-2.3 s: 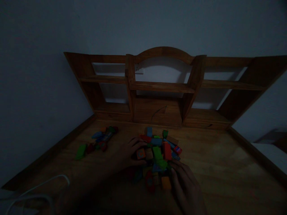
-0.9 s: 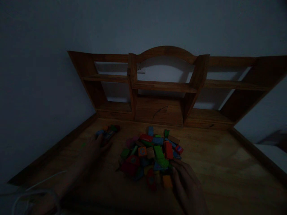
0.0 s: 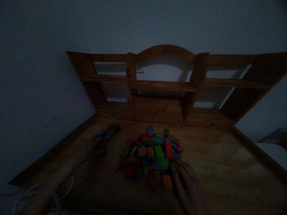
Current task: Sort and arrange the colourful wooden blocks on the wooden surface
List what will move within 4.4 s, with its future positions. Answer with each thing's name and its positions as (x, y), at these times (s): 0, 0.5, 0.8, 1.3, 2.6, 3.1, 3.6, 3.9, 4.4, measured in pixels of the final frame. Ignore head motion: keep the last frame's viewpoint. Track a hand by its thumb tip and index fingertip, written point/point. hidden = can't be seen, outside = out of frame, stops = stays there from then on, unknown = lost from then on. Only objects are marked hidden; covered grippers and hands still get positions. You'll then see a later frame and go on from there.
red wooden blocks: (103, 145) (105, 145) (135, 144) (156, 146) stops
blue and printed blocks: (104, 135) (104, 135) (104, 135) (104, 135) (106, 135) (109, 136) (113, 138) (130, 140) (149, 142)

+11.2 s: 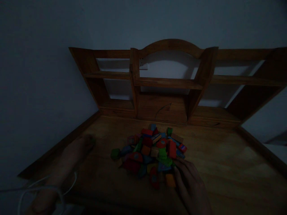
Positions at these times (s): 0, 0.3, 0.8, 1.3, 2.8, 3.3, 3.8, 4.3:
green rectangular block: hidden (109, 132) (153, 130) stops

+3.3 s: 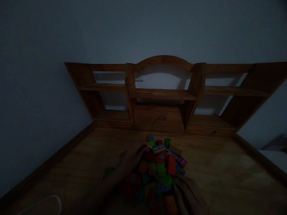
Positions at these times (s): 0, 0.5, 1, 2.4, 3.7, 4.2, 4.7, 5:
left hand: (146, 147)/(149, 146) (143, 152)/(153, 150) (142, 151)/(152, 148) (145, 150)/(155, 142) (146, 151)/(154, 148) (146, 150)/(152, 150) (148, 150)/(148, 150) (145, 149)/(144, 153)
right hand: (177, 190)/(173, 180) (178, 190)/(173, 181) (178, 191)/(172, 180) (177, 191)/(172, 181) outside unknown

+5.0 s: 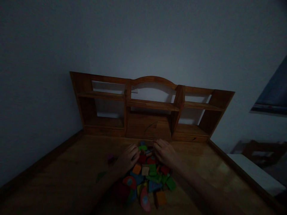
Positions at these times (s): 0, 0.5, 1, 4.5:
right hand: (155, 149)/(152, 147) (146, 155)/(146, 153) (146, 157)/(146, 152) (146, 163)/(146, 150)

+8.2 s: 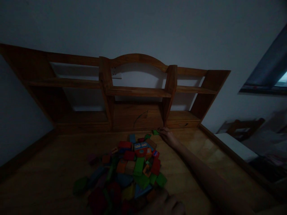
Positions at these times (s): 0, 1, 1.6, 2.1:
right hand: (160, 134)/(156, 131) (159, 134)/(156, 128) (146, 167)/(138, 161) (147, 168)/(137, 163)

